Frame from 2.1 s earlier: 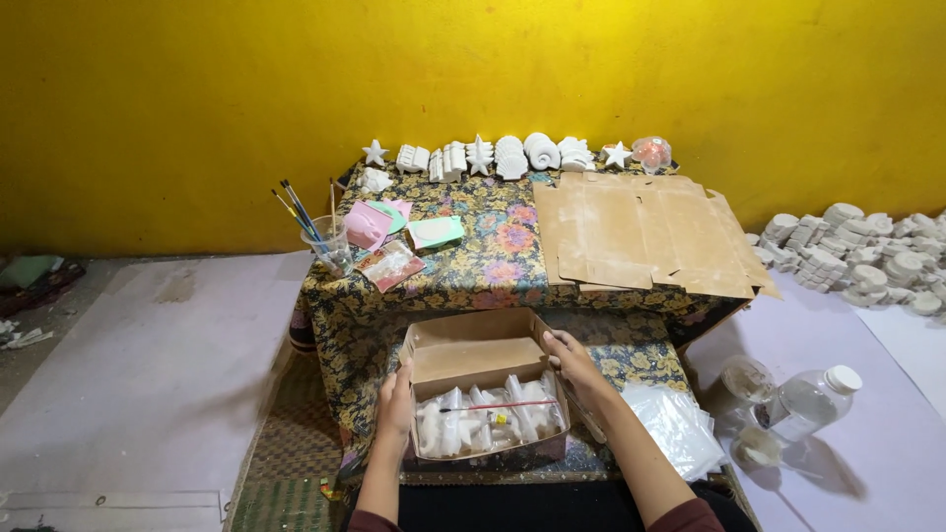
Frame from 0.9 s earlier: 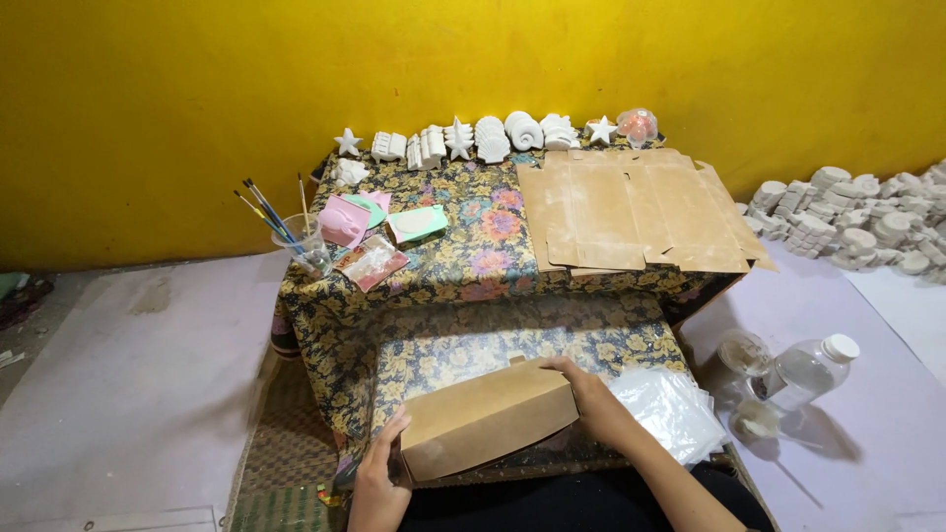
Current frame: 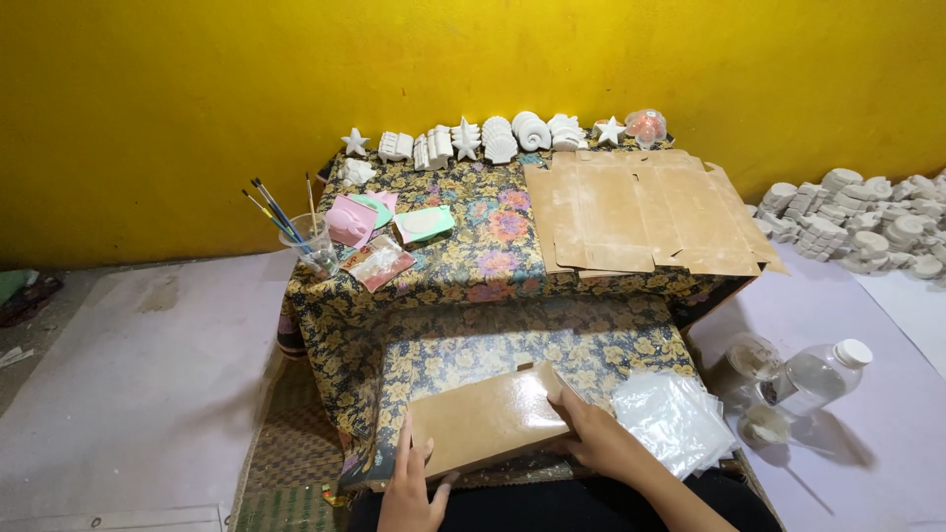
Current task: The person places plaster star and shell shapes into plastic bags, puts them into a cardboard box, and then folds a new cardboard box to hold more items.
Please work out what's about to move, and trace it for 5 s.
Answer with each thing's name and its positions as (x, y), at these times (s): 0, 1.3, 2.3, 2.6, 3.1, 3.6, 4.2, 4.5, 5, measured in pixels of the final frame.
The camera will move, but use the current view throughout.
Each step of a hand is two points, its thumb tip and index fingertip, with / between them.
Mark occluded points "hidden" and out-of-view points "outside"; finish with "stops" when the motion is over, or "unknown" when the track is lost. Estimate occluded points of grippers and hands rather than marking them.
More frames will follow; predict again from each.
filled cardboard box: (491, 421) (526, 386) (471, 212) (474, 218) (484, 217) stops
foldable cardboard box blank: (653, 214) (653, 214) (653, 214) (653, 214) (653, 214) (660, 205) (649, 252) (591, 330) (579, 351)
left hand: (456, 482)/(433, 450) (496, 451)/(470, 421) (425, 421)/(407, 399) (425, 421)/(408, 401) (428, 421)/(410, 404) (427, 419)/(410, 401) (457, 429)/(433, 393) (510, 400)/(549, 368) (563, 435)/(562, 427)
right hand: (553, 450)/(556, 412) (541, 416)/(574, 371) (486, 208)/(502, 189) (489, 218)/(507, 207) (585, 269)/(594, 237) (611, 243)/(608, 250) (672, 271)/(658, 233) (630, 426)/(629, 432) (753, 408)/(738, 388)

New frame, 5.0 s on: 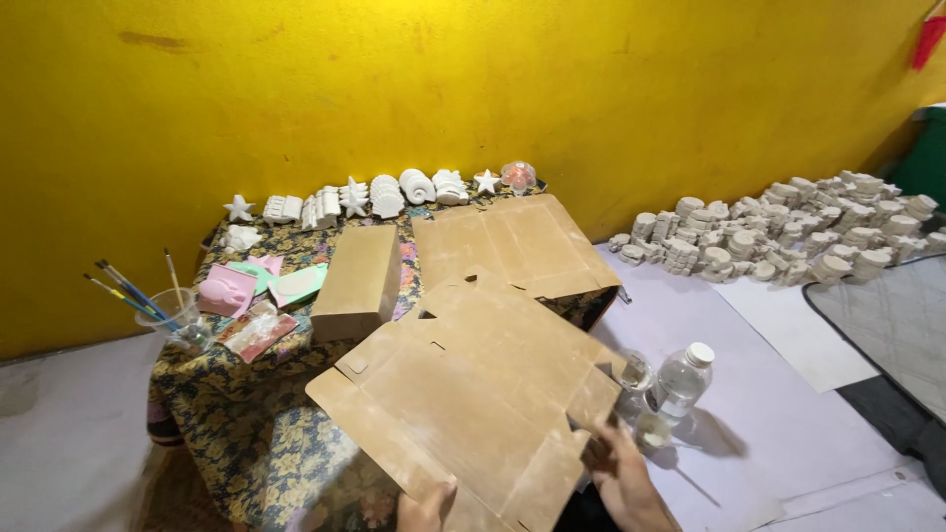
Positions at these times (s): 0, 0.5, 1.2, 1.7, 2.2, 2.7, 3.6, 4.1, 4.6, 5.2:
foldable cardboard box blank: (466, 396) (426, 418) (400, 467) (402, 469) (397, 430) (395, 416) (373, 412) stops
left hand: (448, 487)/(448, 478) (352, 530)/outside (342, 486)/(304, 462) (356, 493)/(317, 468) (270, 423)/(283, 352) (332, 355)/(370, 304) (431, 472)/(429, 464) (447, 479)/(438, 461) (443, 487)/(439, 458) (447, 493)/(447, 480)
right hand: (599, 428)/(592, 412) (592, 396)/(553, 375) (426, 420)/(433, 394) (436, 432)/(443, 402) (461, 437)/(470, 428) (426, 465)/(447, 517) (429, 461)/(431, 452) (468, 445)/(483, 426) (448, 455)/(456, 453) (453, 445)/(456, 441)

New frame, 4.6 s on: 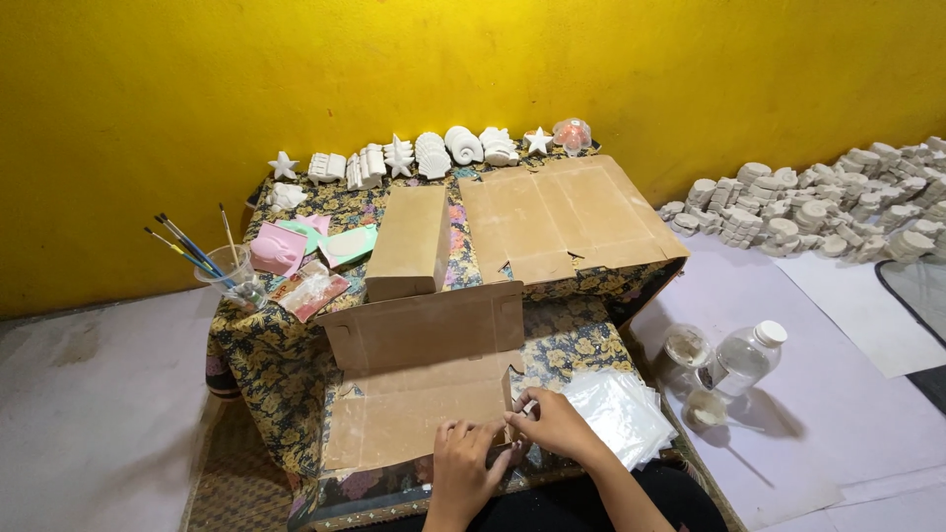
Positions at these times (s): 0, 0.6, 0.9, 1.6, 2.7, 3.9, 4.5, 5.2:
foldable cardboard box blank: (424, 377) (425, 377) (426, 387) (420, 390) (428, 396) stops
left hand: (506, 451)/(503, 422) (516, 458)/(516, 444) (515, 480)/(528, 462) (493, 414)/(492, 413) (517, 428)/(506, 391) (524, 429)/(521, 416) (528, 432)/(529, 423) (528, 435)/(530, 427)
right hand: (512, 420)/(518, 417) (518, 410)/(520, 406) (515, 400)/(516, 400) (505, 453)/(518, 388) (525, 433)/(529, 418) (553, 449)/(554, 410) (534, 436)/(537, 427) (534, 432)/(532, 427)

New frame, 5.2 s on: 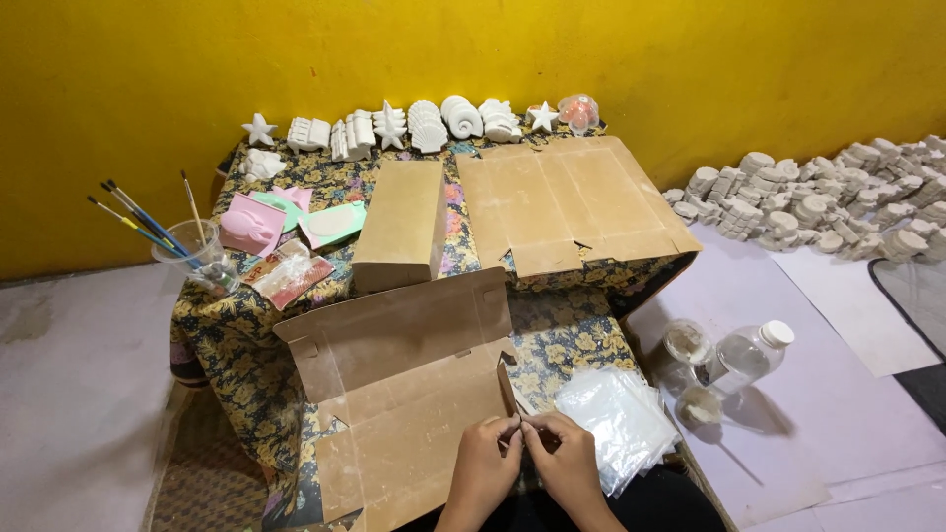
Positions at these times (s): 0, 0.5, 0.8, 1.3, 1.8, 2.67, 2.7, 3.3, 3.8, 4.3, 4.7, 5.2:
foldable cardboard box blank: (409, 396) (406, 390) (412, 382) (415, 383) (415, 379) (444, 369) (444, 369) (446, 371) (439, 369) (439, 372) (434, 374) (423, 374)
left hand: (519, 438)/(522, 428) (492, 452)/(498, 445) (397, 504)/(366, 430) (349, 492)/(317, 455) (333, 479)/(326, 494) (414, 430)/(415, 440) (412, 429)/(415, 442) (419, 436)/(415, 456) (419, 437)/(421, 447) (422, 439)/(426, 450) (368, 417)/(359, 447) (361, 436)/(356, 449)
right hand: (526, 433)/(523, 427) (519, 427)/(515, 424) (533, 390)/(530, 383) (384, 484)/(400, 491) (398, 469)/(406, 480) (436, 442)/(444, 450) (439, 440)/(447, 447) (436, 453)/(440, 456) (440, 466)/(444, 463) (448, 457)/(442, 446) (508, 381)/(518, 353) (538, 372)/(537, 374)

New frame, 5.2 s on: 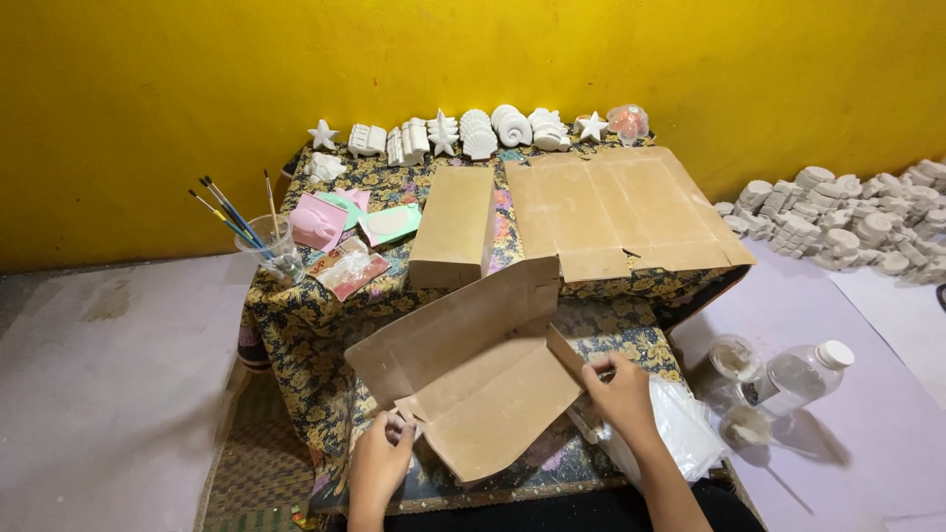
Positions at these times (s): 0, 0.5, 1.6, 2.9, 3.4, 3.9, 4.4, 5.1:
foldable cardboard box blank: (473, 369) (453, 381) (476, 357) (467, 365) (465, 359) (455, 367) (435, 383) (496, 349)
left hand: (412, 425)/(407, 437) (396, 434)/(380, 391) (536, 471)/(530, 438) (506, 455)/(506, 450) (518, 441)/(516, 442) (518, 444)/(518, 436) (513, 443)/(513, 428) (430, 401)/(398, 384)
right hand: (587, 376)/(586, 378) (558, 371)/(561, 370) (582, 360)/(574, 343) (530, 426)/(536, 418) (537, 419)/(534, 410) (537, 420)/(531, 416) (536, 426)/(518, 412) (570, 366)/(571, 346)

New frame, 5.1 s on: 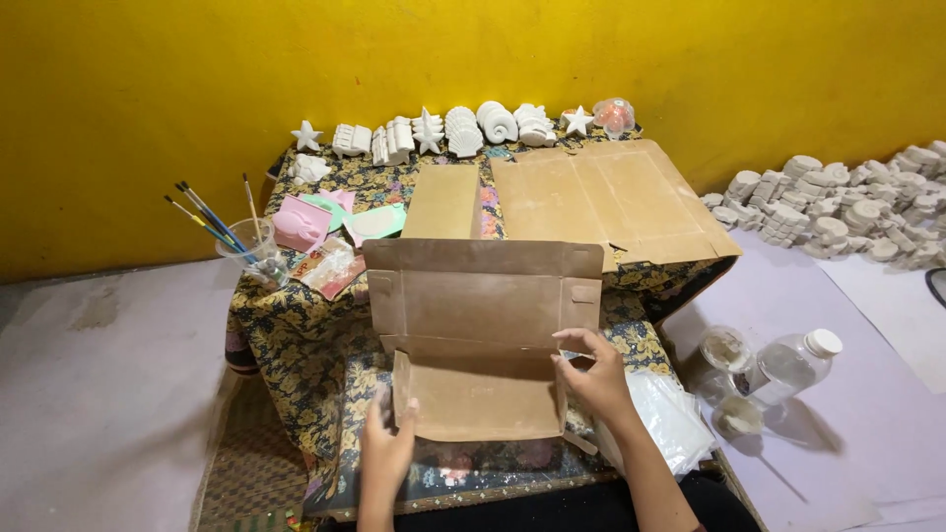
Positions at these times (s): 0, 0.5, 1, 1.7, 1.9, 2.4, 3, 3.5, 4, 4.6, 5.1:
foldable cardboard box blank: (480, 347) (477, 346) (489, 342) (512, 376) (521, 377) (510, 389) (483, 388) (489, 382) stops
left hand: (415, 402)/(384, 386) (405, 409)/(382, 378) (384, 420)/(383, 361) (459, 444)/(445, 432) (476, 454)/(467, 429) (468, 445)/(511, 428) (450, 490)/(469, 483) (486, 443)/(476, 452) (500, 458)/(493, 454) (484, 440)/(483, 441) (491, 449)/(489, 447)
right hand: (555, 361)/(556, 342) (498, 393)/(507, 367) (486, 451)/(475, 451) (552, 427)/(552, 425) (550, 430)/(549, 425) (549, 458)/(556, 455) (570, 433)/(606, 431) (535, 446)/(541, 451) (516, 451)/(538, 455) (516, 457)/(526, 460) (503, 456)/(523, 469)

